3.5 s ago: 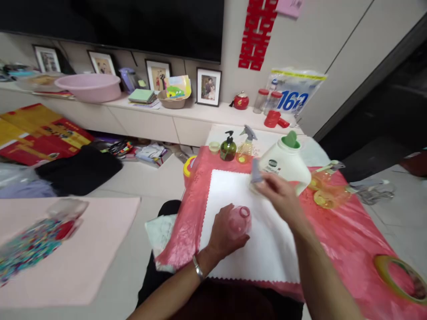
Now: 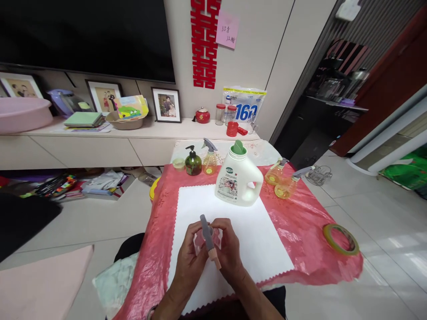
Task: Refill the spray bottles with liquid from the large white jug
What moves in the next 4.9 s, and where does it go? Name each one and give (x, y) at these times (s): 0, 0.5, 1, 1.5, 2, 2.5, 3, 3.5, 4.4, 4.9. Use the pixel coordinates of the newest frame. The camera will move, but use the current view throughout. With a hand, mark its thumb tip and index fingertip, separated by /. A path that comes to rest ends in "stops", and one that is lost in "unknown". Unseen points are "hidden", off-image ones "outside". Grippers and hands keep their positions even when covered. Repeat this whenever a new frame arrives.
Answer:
pink translucent bottle: (206, 241) (211, 236) (211, 235) (210, 235) (210, 235) (209, 235) (209, 237) (202, 241) (198, 247) (197, 246)
grey spray head with pink trigger: (208, 237) (211, 233) (211, 231) (212, 231) (211, 230) (211, 231) (210, 231) (201, 234) (196, 235) (197, 233)
left hand: (211, 242)/(206, 226) (213, 235)/(208, 227) (214, 236)/(208, 226) (214, 234)/(209, 225) (214, 233)/(209, 225) (212, 234)/(209, 225) (210, 233)/(212, 224) (208, 231)/(213, 223) (219, 241)/(214, 223) (218, 247)/(208, 219)
right hand: (208, 240)/(210, 229) (296, 186)/(303, 188) (296, 174)/(299, 179) (295, 176)/(294, 177) unknown

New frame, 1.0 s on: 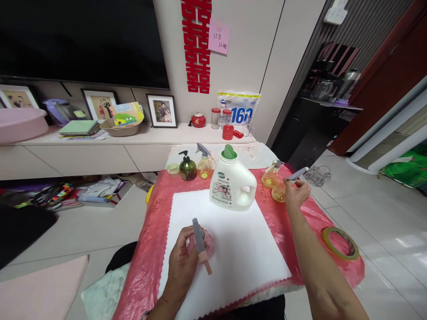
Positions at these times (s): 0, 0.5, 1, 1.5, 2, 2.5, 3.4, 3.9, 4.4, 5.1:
pink translucent bottle: (202, 244) (201, 244) (201, 243) (200, 244) (199, 247) (190, 251) (187, 257) (186, 256) (187, 255) (217, 235)
grey spray head with pink trigger: (199, 240) (200, 240) (199, 239) (200, 240) (197, 241) (186, 245) (182, 245) (182, 244) (180, 242) (236, 213)
left hand: (204, 245)/(199, 233) (204, 242)/(201, 233) (204, 242)/(201, 233) (203, 242)/(201, 233) (200, 242)/(203, 231) (198, 240)/(205, 230) (211, 250)/(207, 231) (209, 256)/(200, 226) (210, 253)/(204, 230) (213, 265)/(204, 233)

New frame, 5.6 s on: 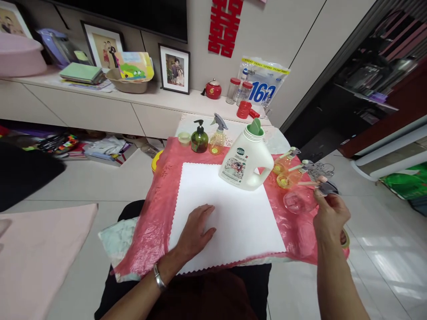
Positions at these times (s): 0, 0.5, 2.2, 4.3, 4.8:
grey spray head with pink trigger: (324, 186) (317, 184) (312, 186) stops
grey spray head with pale green trigger: (220, 122) (220, 122) (219, 122) hidden (210, 198)
left hand: (210, 226)/(213, 208) (209, 226)/(214, 209) (212, 159)/(214, 149) unknown

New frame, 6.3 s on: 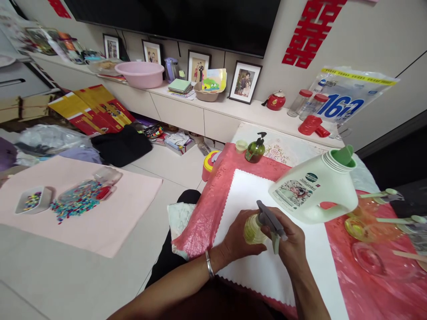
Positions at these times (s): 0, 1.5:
grey spray head with pale green trigger: (271, 221) (252, 196)
right hand: (263, 225)/(262, 213) (332, 207)/(337, 199)

